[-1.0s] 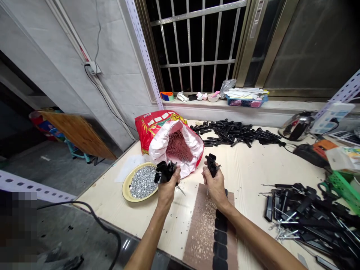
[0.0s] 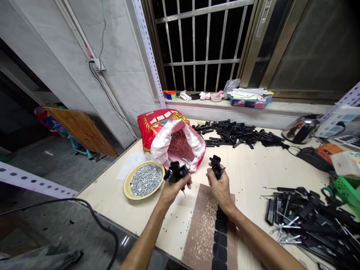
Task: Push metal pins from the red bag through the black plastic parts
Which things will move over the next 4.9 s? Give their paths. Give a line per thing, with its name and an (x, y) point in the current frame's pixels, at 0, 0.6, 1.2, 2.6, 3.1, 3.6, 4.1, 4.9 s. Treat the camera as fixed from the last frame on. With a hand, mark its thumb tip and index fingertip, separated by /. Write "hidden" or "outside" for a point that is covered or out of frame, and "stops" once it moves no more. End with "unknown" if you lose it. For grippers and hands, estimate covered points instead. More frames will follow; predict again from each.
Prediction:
large bunch of black plastic parts with pins: (176, 173) (165, 169) (207, 157) hidden hidden hidden hidden hidden
small bunch of black plastic parts with pins: (217, 167) (216, 170) (230, 161) hidden hidden hidden hidden hidden
black plastic part with metal pin: hidden hidden hidden (233, 178) (215, 195) (210, 197) (214, 199) (228, 204)
left hand: (186, 175)/(186, 171) (184, 170)/(182, 173) (214, 163)/(212, 164) (176, 200)/(178, 198) (177, 210)/(178, 210) (184, 196)/(184, 195) (189, 194)/(188, 192) (207, 196)/(208, 195)
right hand: (210, 170)/(210, 167) (208, 173)/(207, 168) (229, 151)/(228, 158) (222, 179)/(220, 179) (206, 197)/(199, 193) (193, 198)/(193, 197) (197, 197)/(196, 198) (216, 200)/(215, 202)

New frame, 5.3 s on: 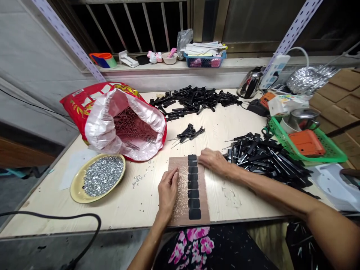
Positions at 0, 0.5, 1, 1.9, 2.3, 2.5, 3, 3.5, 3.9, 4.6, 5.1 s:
black plastic part with metal pin: (209, 160) (209, 164) (211, 168) (203, 167) (198, 168) (196, 168) (186, 165) (182, 165) (188, 165) (192, 165) (187, 165)
left hand: (178, 175)/(180, 168) (178, 174)/(180, 168) (179, 174)/(180, 168) (179, 175)/(179, 175) (152, 181)/(154, 180) (149, 172)/(151, 169) (154, 168)/(154, 168) (164, 164)/(163, 164) (167, 166)/(166, 164) (171, 166)/(169, 164) (171, 167)/(169, 166)
right hand: (200, 164)/(202, 167) (199, 167)/(200, 168) (201, 169)/(203, 173) (197, 168)/(193, 168) (194, 168)/(190, 169) (191, 169)/(187, 169) (180, 166)/(174, 165) (175, 166)/(169, 165) (178, 167)/(175, 165) (180, 166)/(178, 164) (179, 166)/(178, 168)

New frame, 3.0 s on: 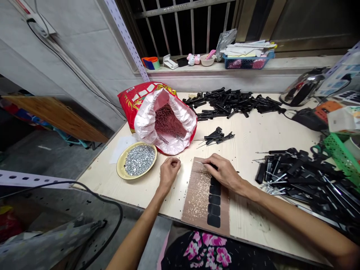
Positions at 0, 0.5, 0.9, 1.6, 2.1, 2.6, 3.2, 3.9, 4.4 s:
black plastic part with metal pin: (213, 166) (209, 166) (215, 167) (220, 168) (213, 167) (221, 171) (239, 165) (240, 181) (239, 175)
left hand: (180, 162)/(181, 162) (192, 161)/(191, 160) (195, 163)/(193, 160) (198, 163)/(197, 162) (198, 165)/(196, 163) (203, 168)/(199, 167) (208, 173)/(208, 162) stops
right hand: (207, 166)/(201, 163) (202, 165)/(196, 162) (205, 166)/(202, 164) (207, 165)/(205, 164) (206, 166)/(204, 167) (211, 169)/(207, 167) (231, 166)/(229, 167) (229, 175)/(228, 179) (227, 175)/(227, 178)

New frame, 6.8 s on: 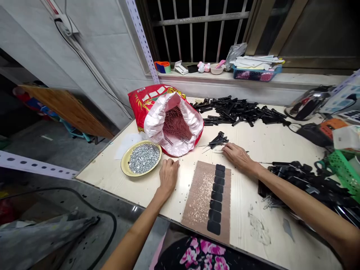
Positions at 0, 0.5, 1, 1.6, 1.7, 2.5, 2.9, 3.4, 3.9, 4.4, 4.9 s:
black plastic part with metal pin: (232, 152) (215, 167) (220, 167) (222, 171) (222, 172) (223, 172) (222, 174) (223, 176) (230, 180) (241, 172) (239, 182)
left hand: (178, 164)/(179, 163) (190, 161)/(190, 161) (198, 163)/(197, 163) (198, 164)/(198, 163) (198, 164)/(198, 163) (199, 165)/(199, 164) (200, 166)/(200, 165) (202, 167)/(201, 166) (210, 170)/(209, 170) (209, 178)/(209, 168) (210, 178)/(210, 169)
right hand: (226, 151)/(224, 152) (207, 166)/(202, 164) (207, 166)/(205, 165) (207, 167)/(207, 168) (206, 167)/(207, 167) (208, 168)/(206, 166) (209, 168)/(206, 168) (211, 170)/(208, 170) (217, 174)/(214, 174) (231, 172)/(229, 174) (229, 182)/(228, 184)

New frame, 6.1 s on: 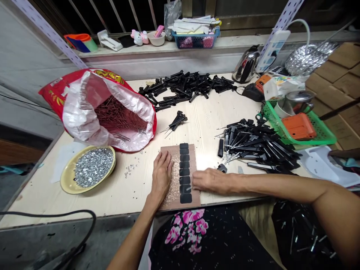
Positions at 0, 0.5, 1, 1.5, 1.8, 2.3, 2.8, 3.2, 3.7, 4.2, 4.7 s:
black plastic part with metal pin: (206, 178) (205, 164) (205, 163) (241, 136) hidden hidden hidden hidden hidden hidden hidden
black plastic part with metal pin: hidden hidden hidden hidden hidden (173, 125) (175, 135) (168, 151) (170, 152) (168, 156) (176, 154)
left hand: (173, 162)/(172, 153) (172, 162)/(173, 153) (173, 162)/(172, 153) (171, 161)/(170, 152) (169, 162)/(169, 153) (138, 172)/(140, 166) (135, 163)/(138, 164) (142, 157)/(145, 156) (145, 159)/(148, 157) (149, 160)/(151, 158) (154, 159)/(157, 161)
right hand: (194, 185)/(197, 186) (192, 170)/(195, 174) (194, 169)/(195, 169) (233, 134)/(233, 136) (210, 122)/(212, 123) (167, 125)/(166, 126) (167, 138)/(165, 137) (157, 155)/(153, 155) (157, 157)/(156, 156) (158, 158)/(158, 158) (162, 158)/(165, 160)

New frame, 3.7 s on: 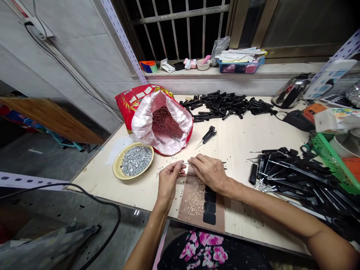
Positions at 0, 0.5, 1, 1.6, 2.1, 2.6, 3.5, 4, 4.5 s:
black plastic part with metal pin: (205, 164) (202, 167) (209, 167) (211, 170) (209, 165) (215, 167) (216, 168) stops
left hand: (183, 164)/(184, 162) (186, 166)/(186, 164) (189, 166)/(190, 168) (192, 170)/(191, 177) (190, 167)/(188, 173) (193, 167)/(193, 171) (194, 166)/(193, 172) (196, 166)/(195, 171) (197, 166)/(196, 170)
right hand: (193, 165)/(191, 164) (194, 166)/(192, 166) (197, 167)/(198, 169) (201, 172)/(196, 172) (203, 168)/(199, 167) (203, 167)/(204, 169) stops

